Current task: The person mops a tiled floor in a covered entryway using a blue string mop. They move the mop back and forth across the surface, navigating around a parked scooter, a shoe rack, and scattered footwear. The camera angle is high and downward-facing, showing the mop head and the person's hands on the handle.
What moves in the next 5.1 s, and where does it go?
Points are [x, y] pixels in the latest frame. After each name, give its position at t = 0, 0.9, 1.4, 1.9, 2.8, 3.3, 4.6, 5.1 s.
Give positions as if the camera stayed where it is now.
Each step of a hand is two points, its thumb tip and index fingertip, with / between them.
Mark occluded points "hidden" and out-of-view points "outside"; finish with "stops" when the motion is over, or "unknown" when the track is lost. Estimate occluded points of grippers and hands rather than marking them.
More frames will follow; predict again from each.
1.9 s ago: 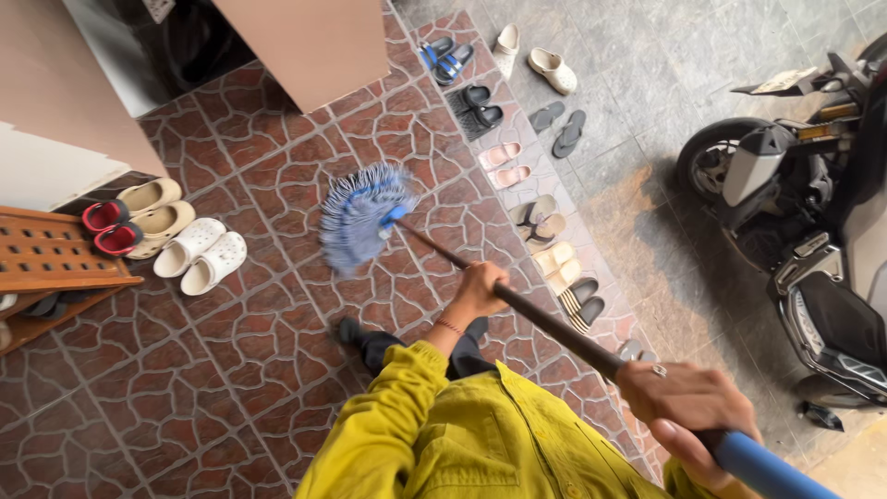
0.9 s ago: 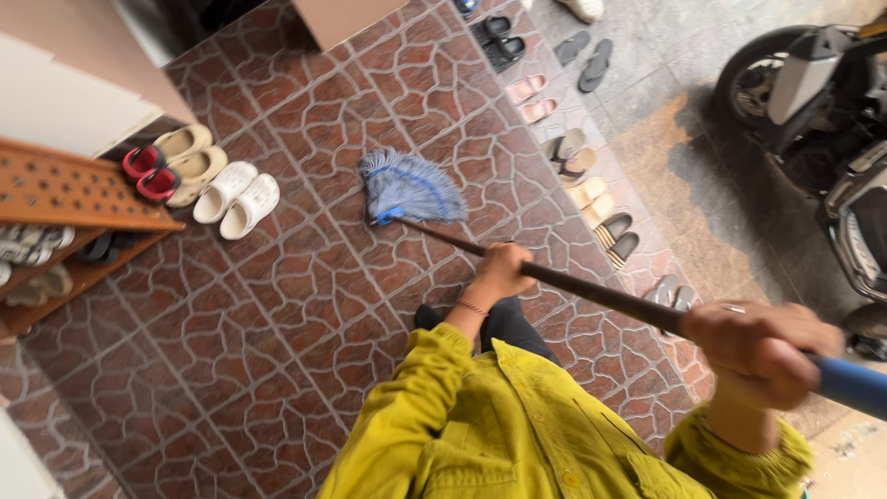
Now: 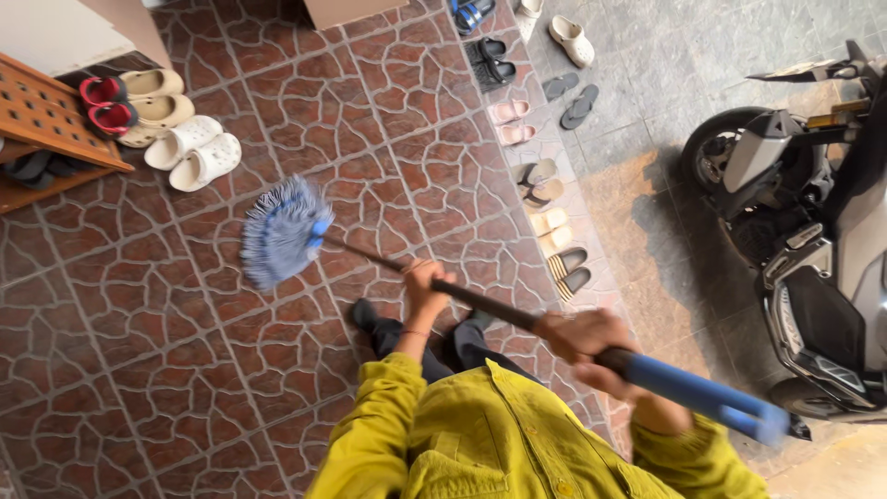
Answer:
blue string mop: [446, 288] [532, 381] [322, 435] [413, 423] [626, 476] outside outside outside
left hand: [450, 275]/[436, 282] [530, 363]/[520, 362] [341, 397]/[326, 404] [418, 384]/[403, 390] [607, 433]/[599, 430] [451, 487]/[435, 491] [664, 480]/[653, 477] outside
right hand: [579, 373]/[606, 370] outside outside outside outside outside outside outside

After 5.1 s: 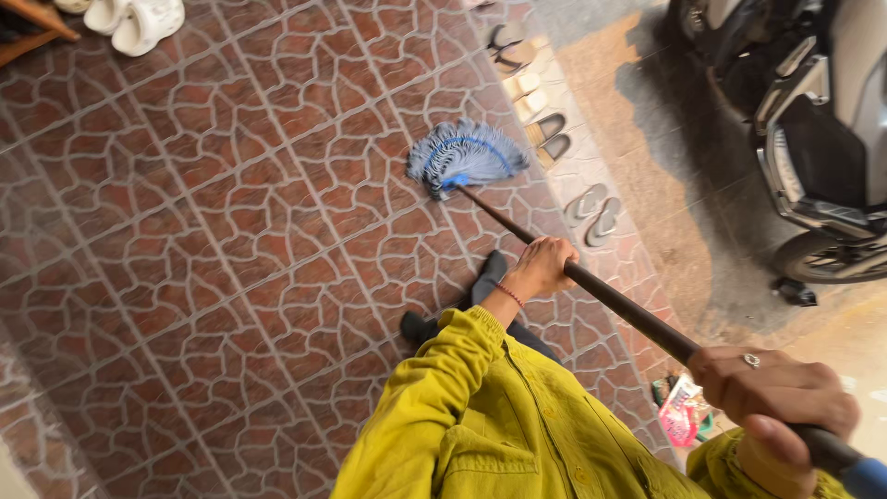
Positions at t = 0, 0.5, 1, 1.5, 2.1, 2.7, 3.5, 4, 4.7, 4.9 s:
blue string mop: [578, 274] [370, 357] [390, 365] [649, 320] [666, 392] [444, 498] outside [715, 481] outside outside
left hand: [572, 273]/[563, 271] [386, 330]/[374, 339] [394, 337]/[382, 344] [630, 298]/[618, 295] [642, 370]/[638, 364] [440, 440]/[425, 447] [558, 441]/[542, 443] [687, 430]/[678, 426] outside outside
right hand: [756, 416]/[756, 440] [450, 447]/[480, 438] [482, 451]/[514, 443] outside outside outside outside outside outside outside

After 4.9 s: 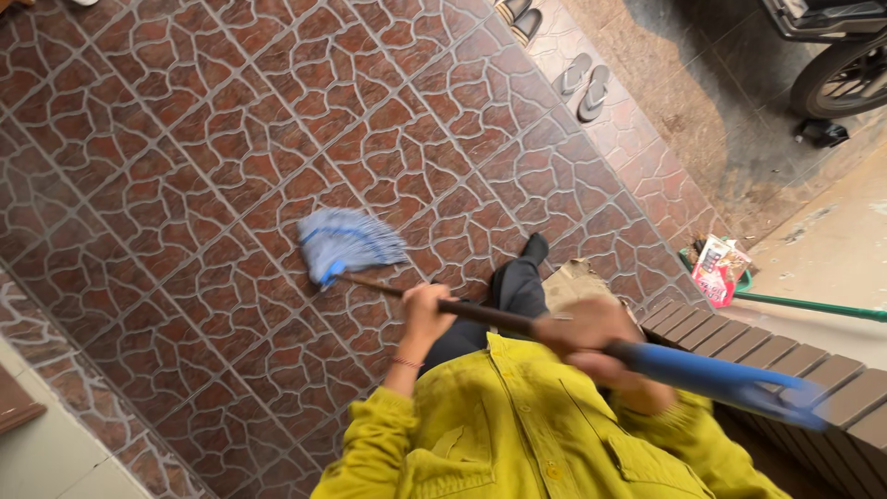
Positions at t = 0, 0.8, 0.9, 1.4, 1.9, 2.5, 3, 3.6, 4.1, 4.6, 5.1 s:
blue string mop: [452, 306] [541, 246] [589, 225] [742, 278] [675, 345] [558, 232] [563, 343] [596, 454] [505, 334] [415, 231] [442, 392]
left hand: [458, 302]/[443, 307] [521, 237]/[506, 246] [565, 219]/[551, 227] [680, 295]/[673, 286] [618, 343]/[621, 337] [526, 238]/[522, 227] [534, 326]/[529, 312] [564, 434]/[563, 422] [487, 333]/[490, 321] [413, 225]/[410, 215] [445, 359]/[442, 345]
right hand: [587, 365]/[604, 362] [710, 306]/[744, 307] [796, 307]/[820, 315] outside [739, 458]/[716, 480] [626, 351]/[609, 372] outside outside outside [385, 354]/[390, 363] outside

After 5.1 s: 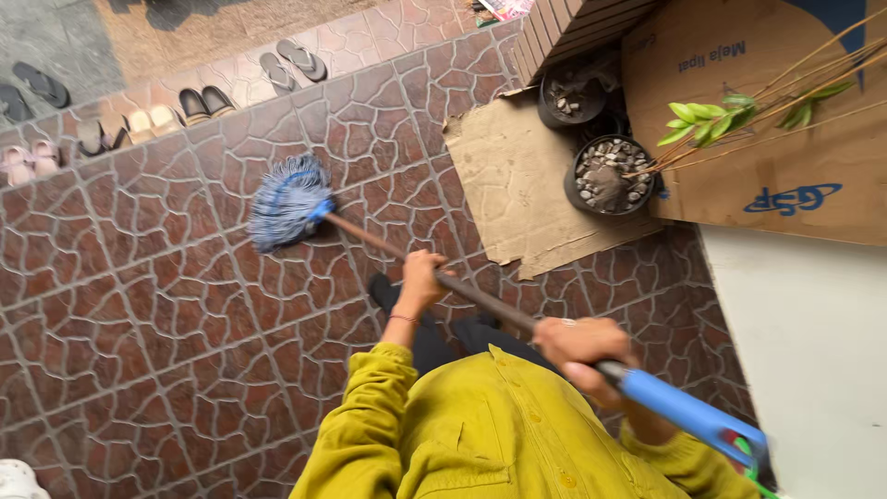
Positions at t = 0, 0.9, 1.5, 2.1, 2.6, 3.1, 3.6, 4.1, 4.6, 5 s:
blue string mop: [448, 281] [469, 336] [352, 399] [618, 443] [560, 470] outside outside outside outside outside
left hand: [453, 273]/[439, 271] [471, 331]/[469, 318] [368, 364]/[356, 366] [605, 404]/[600, 394] [548, 434]/[546, 417] outside outside outside outside outside
right hand: [571, 367]/[573, 370] [620, 444]/[622, 447] outside outside outside outside outside outside outside outside

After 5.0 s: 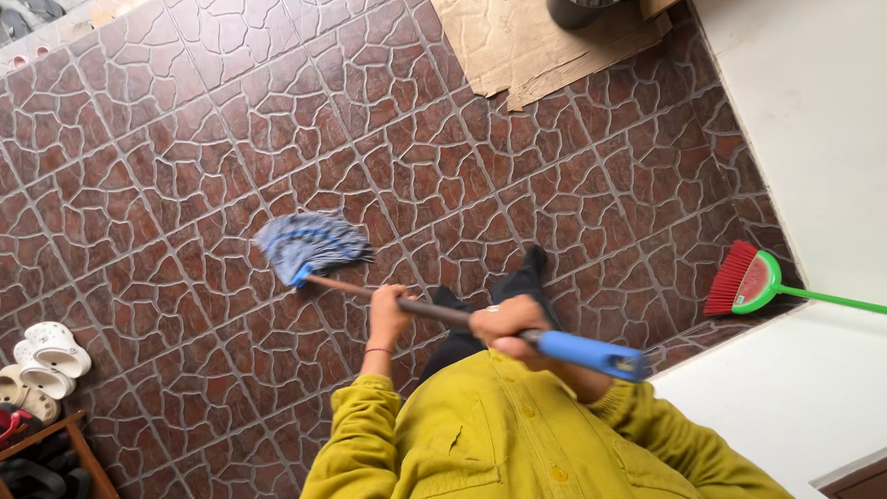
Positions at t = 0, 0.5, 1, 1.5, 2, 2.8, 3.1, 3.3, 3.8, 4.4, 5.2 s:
blue string mop: [412, 305] [525, 294] [790, 264] [814, 294] [840, 350] [807, 333] [858, 472] outside [734, 436] [682, 380] outside
left hand: [415, 298]/[404, 297] [508, 283]/[498, 286] [730, 268]/[718, 261] [723, 299]/[733, 294] [756, 353]/[763, 349] [720, 314]/[720, 312] [754, 440]/[749, 431] [757, 498]/[757, 495] [669, 417]/[666, 409] [624, 353]/[620, 344] outside
right hand: [502, 345]/[512, 348] [697, 363]/[701, 357] outside outside outside outside outside outside outside outside outside

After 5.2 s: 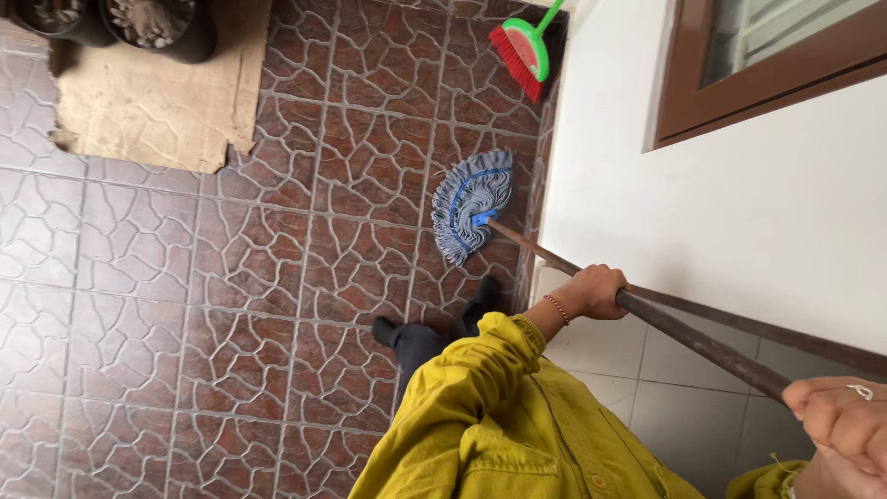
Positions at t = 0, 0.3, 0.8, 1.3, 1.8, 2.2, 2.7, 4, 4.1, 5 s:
blue string mop: [628, 301] [508, 309] [272, 359] [349, 357] [560, 324] [536, 368] [266, 460] outside outside outside
left hand: [626, 306]/[619, 303] [513, 309]/[511, 302] [314, 342]/[305, 341] [378, 334]/[371, 331] [575, 312]/[573, 299] [539, 365]/[537, 358] [319, 416]/[313, 410] outside/[507, 498] outside outside
right hand: [838, 466]/[875, 458] [711, 431]/[720, 430] [296, 407]/[328, 400] [415, 432]/[449, 420] outside outside outside outside outside outside

